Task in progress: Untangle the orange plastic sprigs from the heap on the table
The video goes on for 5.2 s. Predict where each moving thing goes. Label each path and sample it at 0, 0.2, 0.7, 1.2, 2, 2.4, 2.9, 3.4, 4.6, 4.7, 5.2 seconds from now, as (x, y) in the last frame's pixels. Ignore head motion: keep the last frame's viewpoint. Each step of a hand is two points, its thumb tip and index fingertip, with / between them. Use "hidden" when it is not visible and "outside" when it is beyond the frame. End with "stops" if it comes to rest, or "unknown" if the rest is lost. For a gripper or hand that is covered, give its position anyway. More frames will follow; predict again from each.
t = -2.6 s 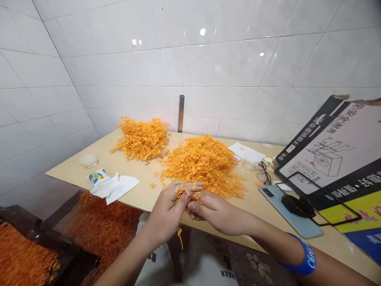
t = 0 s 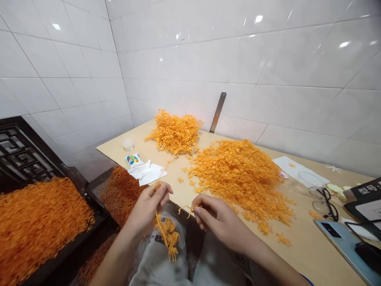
orange plastic sprig: (166, 230) (128, 206) (113, 210) (176, 226) (235, 236) (243, 273) (262, 226) (259, 214) (237, 221) (237, 232) (247, 212)
left hand: (167, 183)/(170, 193) (134, 177)/(139, 180) (113, 194)/(121, 195) (186, 194)/(190, 192) (240, 213)/(243, 213) (213, 178)/(215, 190) (229, 177)/(229, 175) (221, 168)/(227, 165) (234, 186)/(228, 197) (225, 179)/(221, 188) (223, 161)/(221, 160)
right hand: (191, 207)/(195, 218) (180, 222)/(179, 226) (140, 212)/(137, 202) (176, 244)/(169, 223) (238, 232)/(241, 229) (237, 237)/(231, 255) (269, 217)/(263, 217) (264, 208)/(261, 208) (231, 220)/(229, 232) (232, 222)/(236, 242) (240, 203)/(231, 208)

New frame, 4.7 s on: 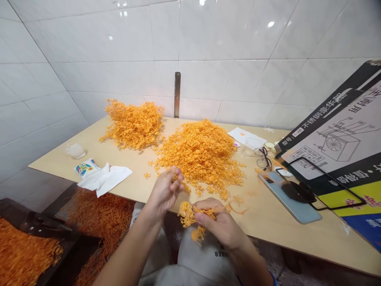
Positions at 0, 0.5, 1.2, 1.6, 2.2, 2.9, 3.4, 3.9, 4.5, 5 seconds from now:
orange plastic sprig: (196, 215) (206, 191) (210, 186) (214, 180) (203, 178) (202, 187) (201, 177) (199, 184) (200, 187) (201, 187)
left hand: (182, 166)/(181, 176) (181, 148)/(181, 146) (180, 144)/(180, 147) (169, 145)/(174, 142) (195, 168)/(198, 161) (197, 166)/(209, 160) (202, 175)/(208, 166) (201, 179)/(212, 174) (198, 178)/(211, 173) (205, 189)/(205, 172)
right hand: (191, 207)/(198, 224) (199, 185)/(194, 191) (207, 182)/(199, 188) (212, 173)/(204, 171) (209, 171)/(204, 168) (194, 180)/(190, 186) (195, 177)/(189, 179) (192, 185)/(188, 186) (194, 187)/(186, 185) (194, 188)/(190, 181)

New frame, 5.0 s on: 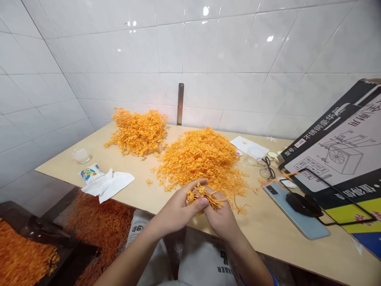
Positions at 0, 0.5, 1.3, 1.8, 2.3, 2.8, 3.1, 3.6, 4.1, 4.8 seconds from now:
orange plastic sprig: (204, 196) (200, 198) (197, 199) (209, 208) (215, 208) (212, 204) (204, 201) (214, 202) (206, 189) (204, 197)
left hand: (207, 199)/(207, 181) (205, 193)/(211, 185) (197, 179)/(205, 195) (174, 149)/(175, 161) (172, 157)/(163, 145) (179, 159)/(179, 152) (200, 187)/(211, 189) (169, 159)/(169, 149) (192, 185)/(194, 182) (202, 199)/(201, 194)
right hand: (196, 197)/(192, 190) (196, 196)/(192, 203) (190, 202)/(184, 208) (197, 204)/(200, 222) (204, 203)/(201, 215) (214, 200)/(212, 214) (206, 199)/(206, 215) (213, 200)/(204, 215) (212, 187)/(201, 182) (205, 195)/(201, 191)

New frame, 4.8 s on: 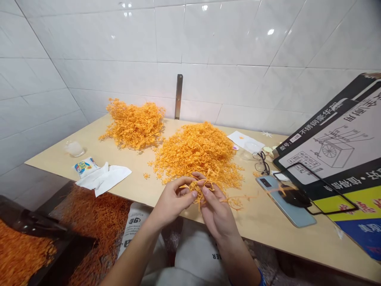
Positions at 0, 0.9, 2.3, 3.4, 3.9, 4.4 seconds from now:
orange plastic sprig: (202, 189) (208, 191) (228, 186) (271, 193) (198, 202) (164, 236)
left hand: (199, 192)/(199, 187) (182, 177)/(185, 179) (190, 173)/(192, 175) (171, 188)/(174, 194) (189, 184)/(192, 171) (157, 169)/(157, 159)
right hand: (203, 188)/(199, 183) (204, 186)/(204, 184) (230, 183)/(228, 181) (267, 182)/(265, 184) (209, 191)/(205, 195) (165, 221)/(157, 237)

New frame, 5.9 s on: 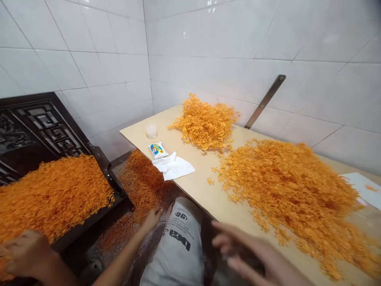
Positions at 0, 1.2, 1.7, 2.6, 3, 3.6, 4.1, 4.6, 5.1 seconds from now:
orange plastic sprig: hidden (238, 169) (305, 182) hidden hidden outside outside outside outside
left hand: (168, 208)/(167, 212) (199, 139)/(198, 134) (199, 137)/(197, 133) unknown
right hand: (226, 260)/(213, 226) (256, 157)/(252, 168) outside unknown

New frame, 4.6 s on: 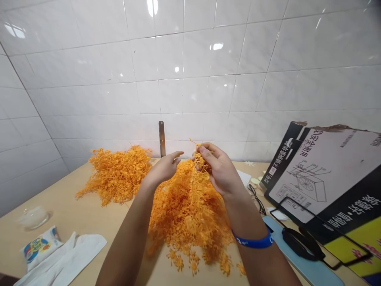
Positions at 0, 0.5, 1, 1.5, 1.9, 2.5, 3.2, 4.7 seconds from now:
orange plastic sprig: (200, 173) (195, 164) (196, 169) (196, 174) (208, 173) (197, 171) (196, 167) (192, 165)
left hand: (181, 159)/(185, 154) (194, 155)/(195, 150) (182, 153)/(182, 160) (194, 156)/(192, 170) (174, 152)/(174, 162) (179, 153)/(183, 152) (202, 167)/(197, 141) (192, 149)/(207, 144)
right hand: (198, 146)/(198, 152) (191, 150)/(191, 152) (188, 158)/(192, 165) (194, 161)/(197, 174) (214, 139)/(208, 162) (193, 151)/(191, 148) (198, 147)/(201, 151) (191, 153)/(191, 166)

